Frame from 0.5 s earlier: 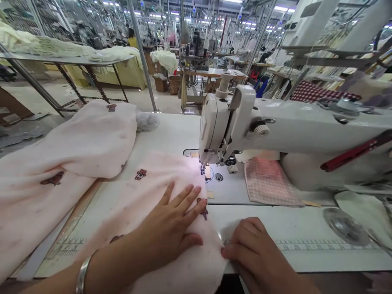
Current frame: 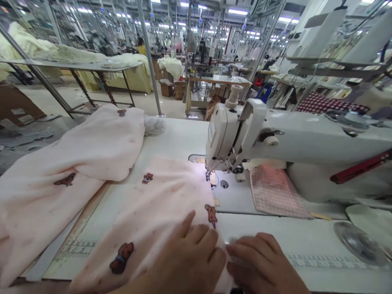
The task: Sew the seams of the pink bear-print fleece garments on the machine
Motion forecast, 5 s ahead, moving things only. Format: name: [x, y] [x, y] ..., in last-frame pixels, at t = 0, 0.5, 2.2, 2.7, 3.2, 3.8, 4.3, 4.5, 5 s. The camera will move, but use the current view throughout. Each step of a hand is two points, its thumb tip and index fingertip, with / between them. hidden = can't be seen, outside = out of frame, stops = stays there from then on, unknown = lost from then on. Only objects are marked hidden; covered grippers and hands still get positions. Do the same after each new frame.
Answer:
pink bear-print fleece garment: [156, 225] [161, 180] [155, 236] outside [127, 258] [148, 236] [148, 240] [147, 237] [142, 214]
left hand: [222, 261]/[216, 250] [205, 225]/[211, 195] [194, 173]/[191, 175] unknown
right hand: [239, 269]/[229, 267] [223, 212]/[214, 213] unknown

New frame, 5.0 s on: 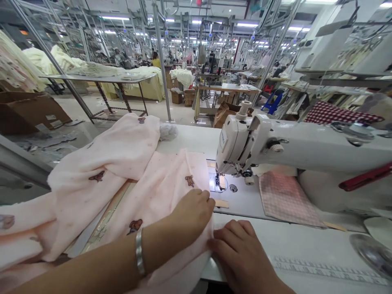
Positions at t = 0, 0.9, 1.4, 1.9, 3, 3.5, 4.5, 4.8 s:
pink bear-print fleece garment: [159, 208] [173, 184] [174, 194] [180, 191] [165, 194] [163, 183] [180, 207] [189, 225]
left hand: [207, 209]/[208, 210] [212, 190]/[213, 195] [210, 170]/[209, 172] unknown
right hand: [218, 244]/[210, 248] [224, 214]/[218, 214] [223, 192]/[218, 190] [145, 222]/[133, 203] [235, 197]/[235, 204] [234, 181]/[232, 185] [224, 191]/[229, 192] [245, 181]/[243, 183]

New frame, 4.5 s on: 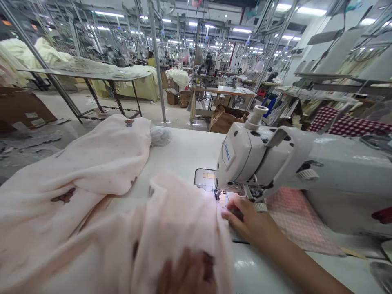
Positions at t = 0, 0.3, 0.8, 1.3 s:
pink bear-print fleece garment: [171, 233] [182, 261] [183, 265] [185, 252]
right hand: [225, 210]/[231, 212] [250, 198]/[247, 200] [250, 203]/[248, 209] [230, 234]/[224, 204]

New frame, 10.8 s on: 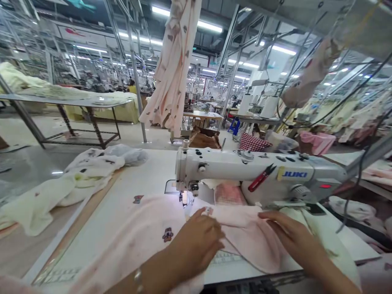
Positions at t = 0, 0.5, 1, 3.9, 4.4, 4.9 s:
pink bear-print fleece garment: [144, 241] [166, 260] [157, 256] [147, 245] [137, 240] [142, 240]
small pink fleece piece: [251, 229] [248, 226] [241, 224] [225, 218] stops
left hand: [217, 243]/[223, 236] [164, 221]/[172, 217] [148, 250]/[158, 232] [180, 216]/[180, 204] [185, 247]/[184, 226] [177, 229]/[179, 210]
right hand: [266, 220]/[258, 217] [231, 234]/[224, 222] [213, 225]/[208, 219] unknown

